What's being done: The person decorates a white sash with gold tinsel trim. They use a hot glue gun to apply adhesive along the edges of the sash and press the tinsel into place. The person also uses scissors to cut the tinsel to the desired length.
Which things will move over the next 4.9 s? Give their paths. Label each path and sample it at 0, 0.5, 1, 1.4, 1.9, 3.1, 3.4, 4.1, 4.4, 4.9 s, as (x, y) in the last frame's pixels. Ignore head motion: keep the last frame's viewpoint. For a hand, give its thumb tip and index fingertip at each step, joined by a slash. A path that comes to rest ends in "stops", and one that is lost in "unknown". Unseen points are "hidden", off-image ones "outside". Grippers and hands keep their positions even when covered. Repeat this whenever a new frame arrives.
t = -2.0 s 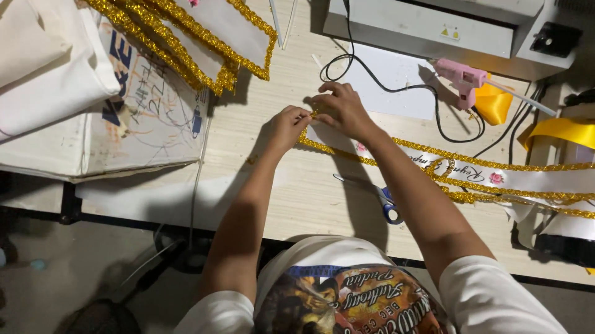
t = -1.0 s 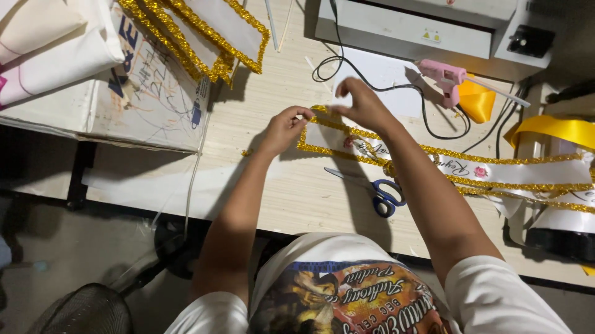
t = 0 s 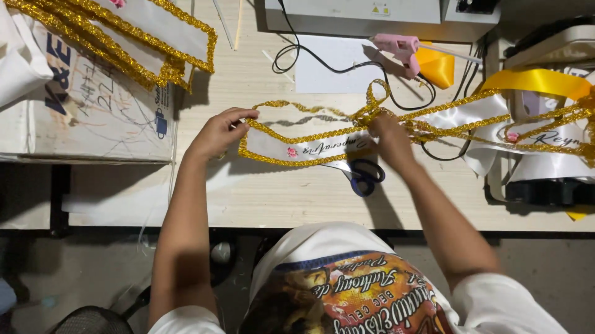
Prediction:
white sash with gold edging: (361, 144) (365, 136) (348, 136) (386, 119) (385, 120) (378, 122) (379, 123) (378, 125) (376, 126) (332, 142)
loose strand of gold tinsel trim: (370, 113) (374, 115) (358, 118) (351, 104) (355, 106) (353, 109) (353, 109) (354, 110) (353, 111) (370, 117)
blue-handled scissors: (355, 173) (351, 168) (360, 152) (312, 133) (303, 131) (298, 133) (299, 133) (297, 134) (295, 134) (332, 126)
left hand: (248, 127)/(257, 115) (249, 129)/(253, 113) (253, 137)/(258, 109) (256, 133)/(261, 99) (263, 133)/(267, 103) (265, 135)/(273, 110) (264, 134)/(272, 111) (266, 134)/(273, 112) (265, 134)/(274, 113) (253, 124)/(248, 92)
right hand: (365, 139)/(370, 130) (365, 178)/(365, 168) (378, 185)/(363, 160) (333, 168)/(312, 145) (326, 165)/(307, 146) (323, 169)/(300, 145) (322, 167)/(302, 146) (319, 168)/(302, 147) (318, 170)/(298, 147) (344, 155)/(344, 133)

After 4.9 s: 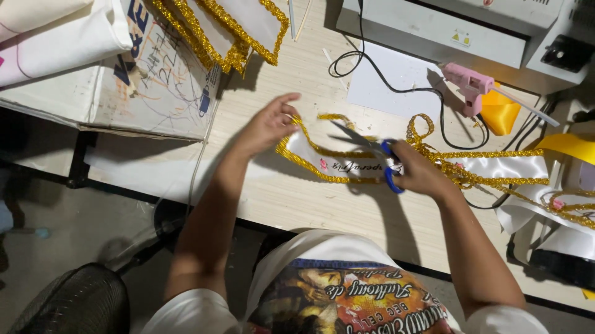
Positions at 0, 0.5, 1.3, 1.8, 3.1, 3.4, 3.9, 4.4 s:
white sash with gold edging: (377, 168) (397, 150) (428, 176) (430, 175) (430, 176) (430, 176) (431, 179) (437, 182)
blue-handled scissors: (377, 148) (382, 179) (381, 187) stops
left hand: (300, 130)/(301, 95) (287, 80)/(281, 46) (324, 109)/(326, 88) (312, 117)/(311, 109) (319, 116)/(311, 107) (317, 118)/(312, 121) (320, 119)/(318, 119) (299, 111)/(301, 107)
right hand: (381, 181)/(385, 158) (397, 197)/(395, 176) (334, 109)/(334, 96) (347, 94)/(342, 94) (333, 104)/(332, 104) (338, 106)/(333, 109) (341, 101)/(336, 104) (336, 112)/(332, 104)

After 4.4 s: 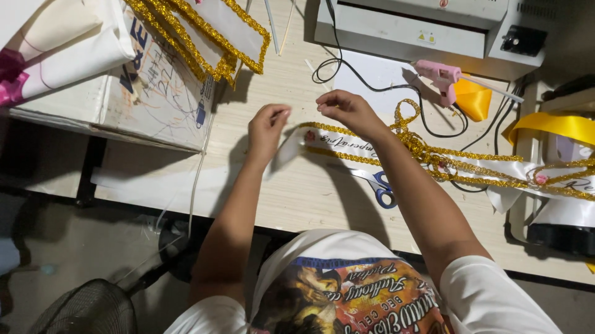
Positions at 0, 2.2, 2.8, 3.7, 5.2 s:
white sash with gold edging: (423, 167) (484, 128) (451, 167) (431, 168) (431, 168)
loose strand of gold tinsel trim: (414, 146) (414, 146) (414, 146) (408, 124) (461, 139)
left hand: (288, 112)/(291, 108) (335, 136)/(338, 133) (331, 125)/(332, 122) (398, 131)/(395, 125) (338, 116)/(338, 118)

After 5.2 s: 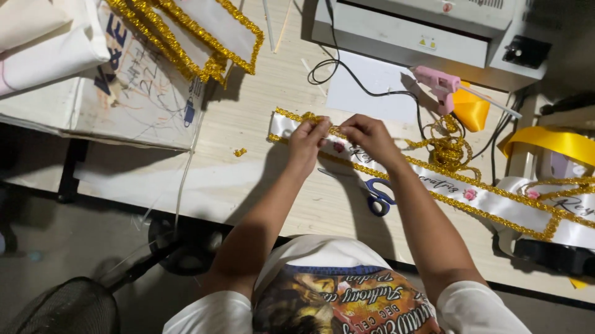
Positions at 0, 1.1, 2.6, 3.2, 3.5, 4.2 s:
loose strand of gold tinsel trim: (448, 151) (439, 148) (428, 133) stops
pink hot glue gun: (439, 83) (439, 83) (448, 84) (426, 78) (427, 74) (392, 76)
left hand: (326, 122)/(326, 125) (304, 147)/(305, 139) (317, 150)/(319, 142) (321, 154)/(318, 145) stops
right hand: (343, 130)/(341, 128) (333, 139)/(329, 127) (446, 107)/(466, 98) (430, 93)/(435, 87) (427, 92)/(438, 90) (407, 78)/(405, 76)

